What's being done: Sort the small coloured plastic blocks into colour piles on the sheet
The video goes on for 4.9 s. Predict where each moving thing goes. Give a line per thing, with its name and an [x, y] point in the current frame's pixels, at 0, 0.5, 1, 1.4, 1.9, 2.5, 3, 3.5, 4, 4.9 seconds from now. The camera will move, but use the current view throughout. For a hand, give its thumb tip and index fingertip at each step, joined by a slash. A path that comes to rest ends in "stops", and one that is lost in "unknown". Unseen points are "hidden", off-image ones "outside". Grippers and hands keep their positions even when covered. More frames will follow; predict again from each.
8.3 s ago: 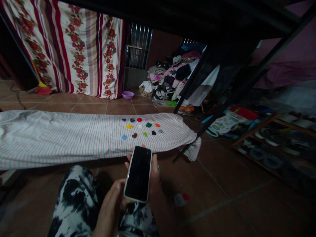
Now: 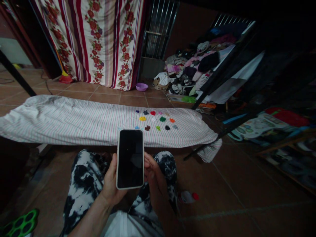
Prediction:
smartphone in pale case: [130, 159] [128, 157] [125, 156] [125, 155] [121, 150] [118, 145] [116, 138] stops
left hand: [120, 154]/[136, 156] [116, 152]/[136, 155] [113, 151]/[134, 152] [112, 149]/[134, 152] [109, 145]/[131, 148] [109, 139]/[127, 142] [109, 134]/[123, 138] stops
right hand: [151, 171]/[143, 153] [145, 162]/[138, 151] unknown

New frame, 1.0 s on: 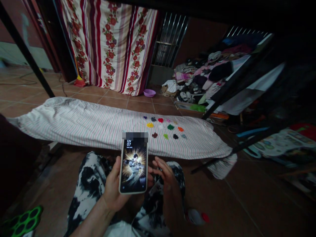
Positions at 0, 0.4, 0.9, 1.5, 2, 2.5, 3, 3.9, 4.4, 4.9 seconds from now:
smartphone in pale case: [134, 164] [134, 163] [130, 157] [127, 151] [124, 144] [123, 143] [125, 145] [123, 145] stops
left hand: [122, 157]/[144, 161] [121, 155]/[143, 161] [119, 151]/[141, 156] [118, 145]/[135, 149] [118, 139]/[131, 144] [117, 138]/[129, 144] [120, 140]/[131, 145] [118, 139]/[129, 145] stops

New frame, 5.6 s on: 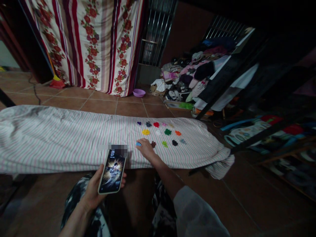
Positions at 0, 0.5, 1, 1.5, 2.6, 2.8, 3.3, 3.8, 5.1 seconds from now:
right hand: [137, 146]/[136, 144] [140, 142]/[138, 141] [150, 147]/[149, 143] [150, 146]/[147, 145] [149, 145]/[147, 145] [151, 140]/[148, 140] [145, 135]/[148, 128] [143, 135]/[144, 131] [139, 135]/[140, 129]

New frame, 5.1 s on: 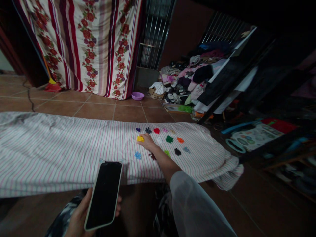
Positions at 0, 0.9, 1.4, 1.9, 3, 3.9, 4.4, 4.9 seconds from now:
smartphone in pale case: [104, 194] [106, 196] [107, 195] [107, 195] [107, 195] hidden hidden [109, 188]
left hand: [98, 189]/[113, 194] [99, 189]/[115, 193] [101, 189]/[116, 194] [103, 190]/[116, 194] [105, 191]/[116, 195] unknown
right hand: [138, 143]/[139, 136] [156, 138]/[154, 135] [156, 142]/[157, 138] [155, 141]/[154, 140] [155, 143]/[155, 138] [157, 132]/[152, 129] [152, 130]/[147, 126] [156, 137]/[154, 131]

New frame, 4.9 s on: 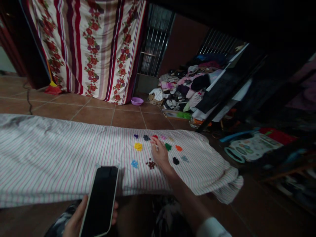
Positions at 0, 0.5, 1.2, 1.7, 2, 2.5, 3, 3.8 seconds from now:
smartphone in pale case: [100, 201] [101, 226] outside outside outside outside outside outside
left hand: [91, 195]/[108, 201] [90, 214]/[117, 226] outside unknown
right hand: [153, 145]/[151, 138] outside unknown

